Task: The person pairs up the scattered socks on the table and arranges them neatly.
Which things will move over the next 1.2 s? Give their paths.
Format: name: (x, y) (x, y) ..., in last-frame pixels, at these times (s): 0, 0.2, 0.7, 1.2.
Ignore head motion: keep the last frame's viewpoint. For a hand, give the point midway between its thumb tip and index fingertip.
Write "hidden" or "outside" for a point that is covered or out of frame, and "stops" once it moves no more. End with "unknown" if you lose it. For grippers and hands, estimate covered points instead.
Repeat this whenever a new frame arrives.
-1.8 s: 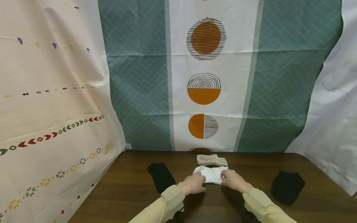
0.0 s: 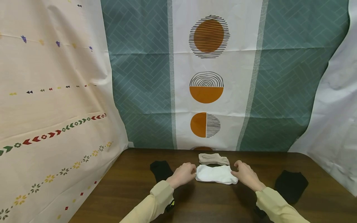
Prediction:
left hand: (194, 174) (199, 175) (208, 176) (219, 177)
right hand: (233, 170) (237, 170) (249, 167) (262, 166)

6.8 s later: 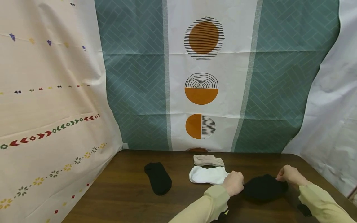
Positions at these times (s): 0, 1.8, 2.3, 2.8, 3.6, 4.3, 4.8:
black ankle socks: (264, 187) (246, 185) (243, 185) (237, 185) (224, 188) (216, 193) (213, 195)
left hand: (242, 187) (223, 179) (220, 179) (214, 178) (203, 180) (197, 182) (193, 184)
right hand: (277, 179) (263, 179) unknown

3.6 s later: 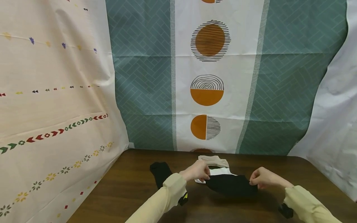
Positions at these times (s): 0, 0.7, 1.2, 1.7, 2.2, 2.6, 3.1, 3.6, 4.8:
black ankle socks: (231, 185) (224, 189) (221, 192) (219, 195) (219, 197) (219, 198) (230, 196) stops
left hand: (208, 179) (202, 182) (198, 184) (196, 186) (195, 188) (195, 187) (186, 179) (172, 177) (155, 177)
right hand: (249, 184) (243, 189) (240, 191) (239, 194) (239, 196) (239, 196) (235, 187) (224, 182) (182, 185)

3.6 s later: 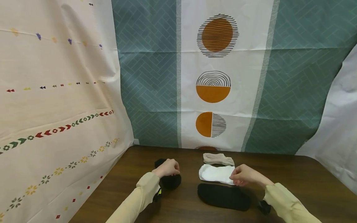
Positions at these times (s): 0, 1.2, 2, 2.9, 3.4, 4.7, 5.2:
black ankle socks: (170, 178) (170, 178) (166, 172) (164, 170) (165, 171) stops
left hand: (177, 174) (159, 174) (158, 174) (156, 169) (157, 170) (156, 168) (155, 167)
right hand: (229, 180) (187, 183) (174, 187) (174, 186) (175, 189) (182, 184) (181, 187)

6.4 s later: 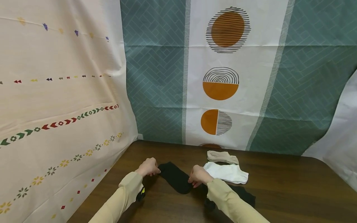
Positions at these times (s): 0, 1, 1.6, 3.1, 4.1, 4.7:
left hand: (156, 173) (156, 172) (157, 171) (158, 170) (158, 160) (169, 153)
right hand: (188, 182) (187, 184) (187, 185) (180, 192) (178, 183) (174, 187)

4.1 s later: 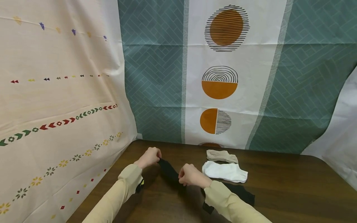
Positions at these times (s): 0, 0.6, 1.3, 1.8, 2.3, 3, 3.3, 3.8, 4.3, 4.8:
black ankle socks: (170, 173) (171, 174) (168, 180) (172, 183) stops
left hand: (157, 159) (169, 152) (166, 154) (177, 159) (179, 161) (173, 170) (175, 169) (163, 172) (161, 182) (162, 181)
right hand: (177, 182) (173, 187) (172, 191) (178, 195) (180, 191) (177, 194) (173, 197) (179, 171) (178, 167) (180, 171)

